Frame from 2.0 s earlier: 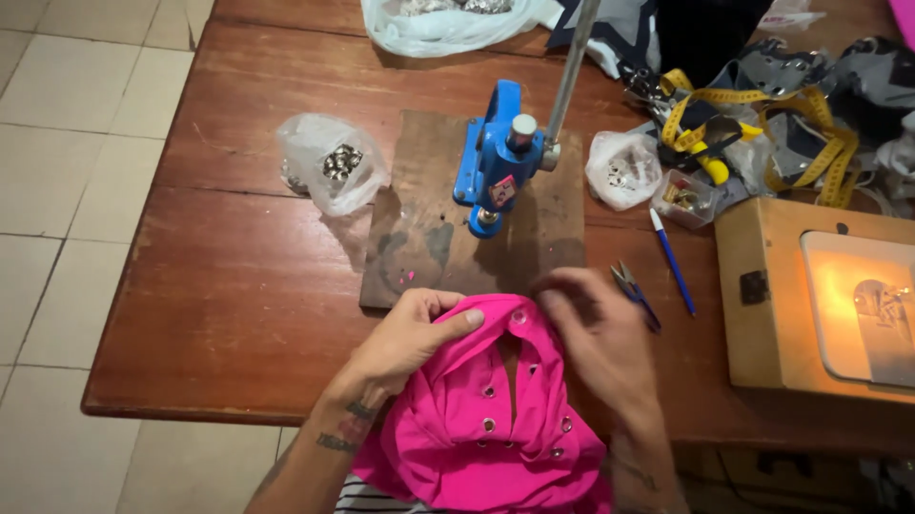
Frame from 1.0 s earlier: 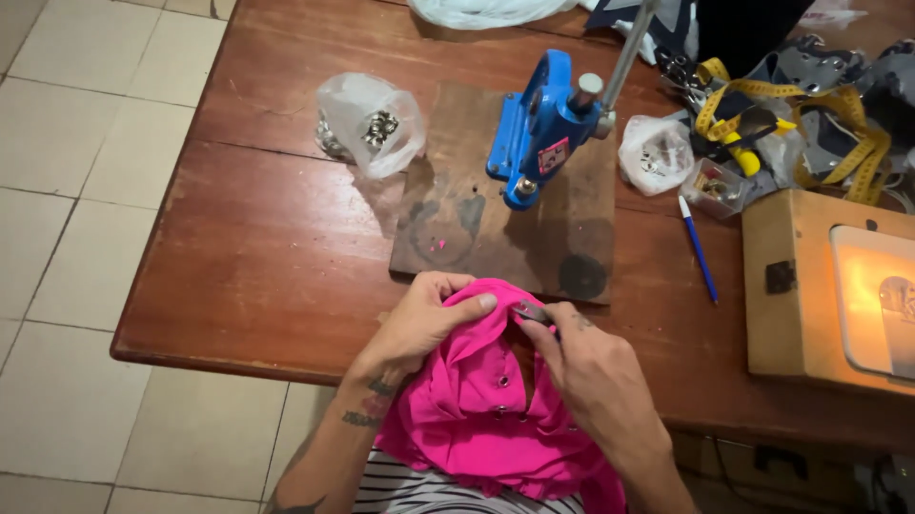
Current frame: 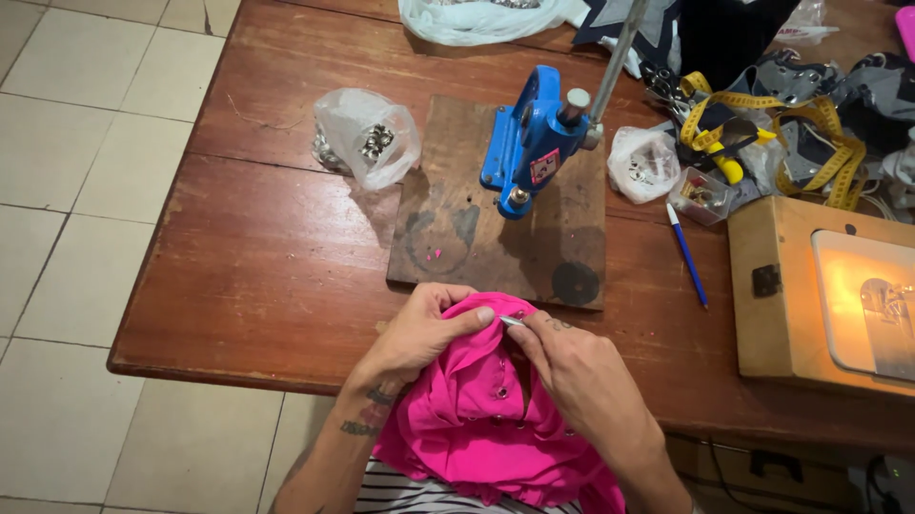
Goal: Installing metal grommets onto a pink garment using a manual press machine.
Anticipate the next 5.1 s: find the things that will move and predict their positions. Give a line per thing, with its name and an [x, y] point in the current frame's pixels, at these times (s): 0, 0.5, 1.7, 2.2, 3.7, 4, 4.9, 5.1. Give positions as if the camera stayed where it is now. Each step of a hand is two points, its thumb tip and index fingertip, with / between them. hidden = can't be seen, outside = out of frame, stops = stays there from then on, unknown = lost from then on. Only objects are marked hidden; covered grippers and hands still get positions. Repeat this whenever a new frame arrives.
blue-handled thread snips: [515, 323] [521, 320] [529, 314] [518, 322] [509, 322] [508, 321] [661, 293] [661, 293]
left hand: [493, 312]/[505, 314] [492, 312]/[505, 313] [490, 313]/[510, 310] [492, 313]/[506, 313] [493, 318]/[510, 317] [492, 317]/[509, 314] [513, 312]/[511, 320] [519, 330]/[515, 326]
right hand: [516, 342]/[520, 327] [518, 340]/[527, 328] [526, 334]/[533, 323] [514, 342]/[527, 328] [505, 342]/[516, 322] [505, 337]/[517, 321] [538, 306]/[529, 295] [524, 303]/[514, 323]

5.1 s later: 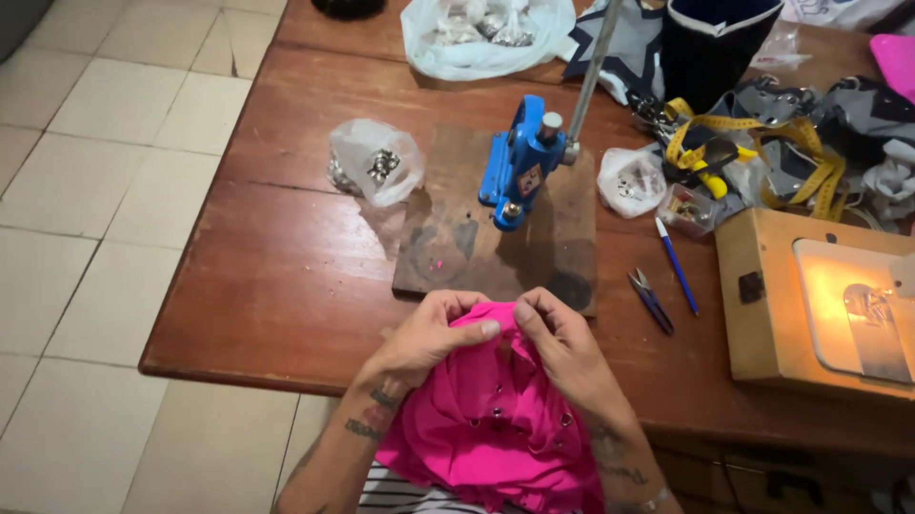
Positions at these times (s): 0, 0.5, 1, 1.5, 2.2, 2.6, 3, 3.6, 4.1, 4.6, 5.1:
pink garment: [492, 408] [481, 411] [466, 414] [478, 409] [486, 415] [483, 423] [492, 401] [494, 346] stops
silver metal grommet: hidden hidden hidden [386, 171] [513, 214] [514, 213] [514, 213] hidden hidden hidden hidden
left hand: [512, 331]/[509, 329] [478, 307]/[486, 309] [461, 310]/[470, 306] [465, 311]/[470, 312] [470, 318]/[477, 319] [482, 316]/[491, 318] [502, 291]/[502, 293] [507, 199]/[504, 204] [501, 195]/[498, 180] [513, 214]/[513, 195] [516, 219]/[513, 199]
right hand: [518, 309]/[509, 329] [489, 300]/[490, 301] [357, 177]/[370, 175] [383, 181]/[386, 173] [507, 217]/[537, 195] [520, 308]/[493, 310] [544, 280]/[538, 289] [522, 195]/[523, 208] [520, 193]/[522, 207] [519, 198]/[520, 208] [522, 204]/[522, 212]

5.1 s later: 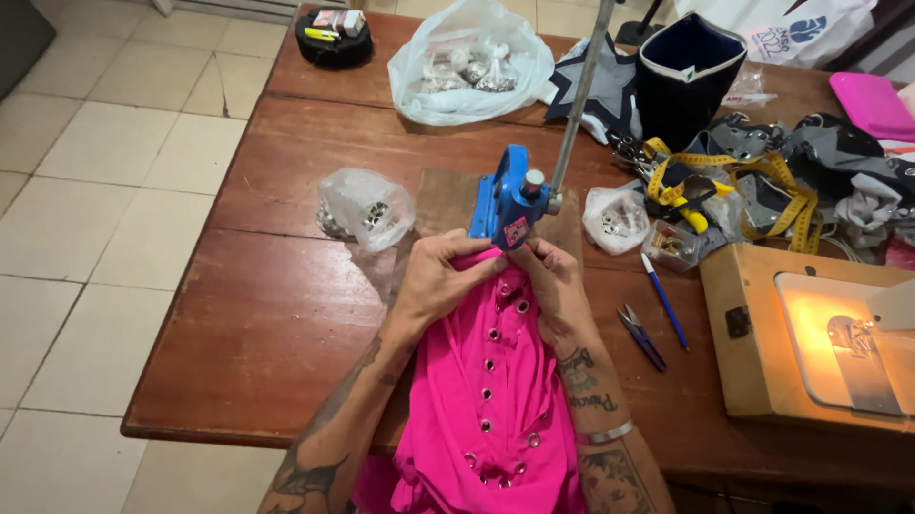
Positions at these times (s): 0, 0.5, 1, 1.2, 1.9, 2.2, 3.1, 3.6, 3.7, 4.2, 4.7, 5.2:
pink garment: [486, 388] [489, 394] [494, 392] [496, 394] [492, 395] [493, 388] [488, 397] [487, 398] [486, 394] [487, 391] [491, 403] [494, 454]
metal lever of the blue grommet press: [583, 86] [583, 86] [583, 86] [583, 86] [583, 86] [583, 86] [583, 86] [583, 86] [583, 86] [583, 86] [595, 76] [633, 281]
small metal washer ring: hidden hidden hidden hidden [626, 221] [635, 246] [553, 253] [497, 257] [494, 255] [499, 252] hidden hidden
left hand: [503, 265]/[499, 245] [500, 262]/[498, 246] [502, 261]/[499, 245] [503, 262]/[500, 248] [503, 262]/[502, 248] [502, 262]/[499, 247] [503, 262]/[502, 246] [502, 264]/[503, 245] [499, 267]/[500, 247] [481, 239]/[489, 232] outside [683, 313]/[704, 311]
right hand: [508, 250]/[509, 257] [565, 235]/[568, 227] [607, 230]/[609, 218] [617, 226]/[617, 213] [628, 217]/[630, 214] [599, 233]/[604, 229] [494, 260]/[499, 251] [477, 268]/[489, 262] [481, 270]/[492, 264] [506, 261]/[511, 250] [506, 258]/[504, 252] [507, 267]/[511, 255]

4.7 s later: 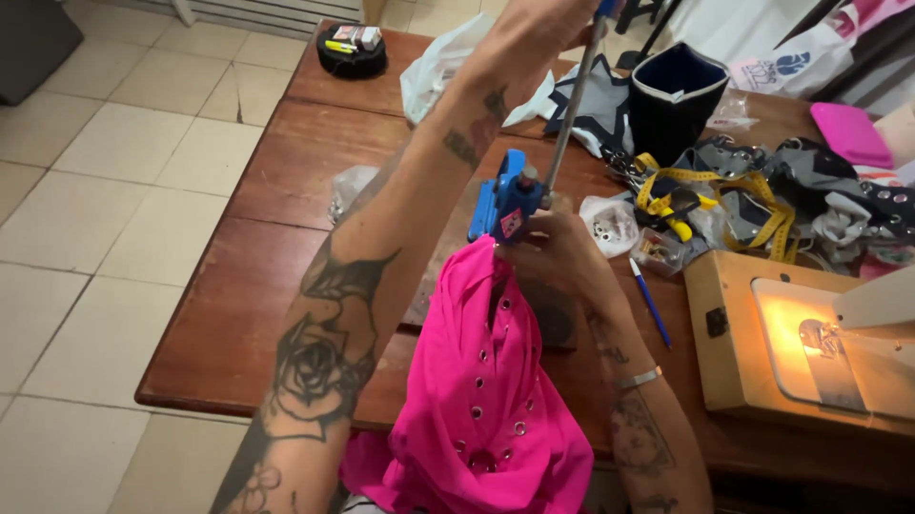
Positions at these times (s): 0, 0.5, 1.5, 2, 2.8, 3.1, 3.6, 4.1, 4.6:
pink garment: [480, 383] [482, 432] [453, 374] [488, 423] [481, 395] [480, 393] [478, 385] [480, 432] [484, 477]
metal lever of the blue grommet press: [579, 86] [602, 246] [527, 295] [554, 261] [581, 105] [588, 130] stops
silver metal grommet: hidden hidden hidden hidden [497, 255] [497, 255] [496, 247] [490, 337] [501, 377]
left hand: outside [630, 255]/[646, 254] [505, 329]/[473, 349] [555, 340]/[548, 362] outside/[593, 11] [466, 247]/[460, 242] [461, 240]/[467, 244] [489, 333]/[469, 307] [497, 372]/[460, 351]
right hand: [499, 250]/[497, 245] [500, 259]/[504, 249] [497, 258]/[502, 241] [483, 238]/[487, 221] [498, 267]/[507, 245] [506, 258]/[504, 256] [508, 247]/[508, 247] [519, 320]/[518, 308] [495, 380]/[501, 362]

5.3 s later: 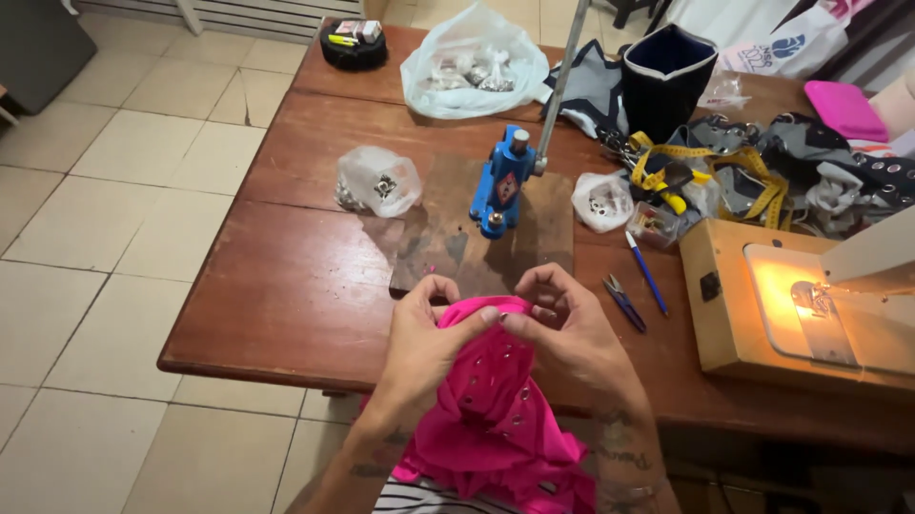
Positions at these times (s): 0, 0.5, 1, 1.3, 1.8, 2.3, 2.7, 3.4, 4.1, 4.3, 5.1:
pink garment: [489, 407] [486, 408] [490, 423] [517, 454] [508, 416] [503, 390] [500, 393] [504, 395] [484, 398] stops
blue-handled thread snips: [623, 304] [623, 304] [623, 304] [623, 304] [623, 304] [623, 304] [623, 304] [623, 290] [537, 332] [540, 336] [531, 335]
silver metal grommet: [502, 316] [520, 316] [542, 341] [628, 381] [558, 324] [529, 306] [526, 310] [528, 323] hidden hidden hidden
left hand: [495, 310]/[460, 300] [492, 323]/[475, 298] [446, 296]/[458, 312] [478, 328]/[473, 361] [468, 289]/[470, 300] [495, 301]/[492, 295] [493, 313]/[478, 299] [504, 322]/[477, 304] [498, 324]/[470, 309] stops
right hand: [501, 331]/[518, 289] [530, 303]/[525, 286] [560, 352]/[555, 342] [668, 350]/[654, 361] [582, 307]/[572, 312] [543, 294]/[540, 295] [539, 299]/[545, 293] [634, 305]/[641, 299] [521, 346]/[529, 333] [519, 347]/[527, 337] [513, 342]/[515, 338]

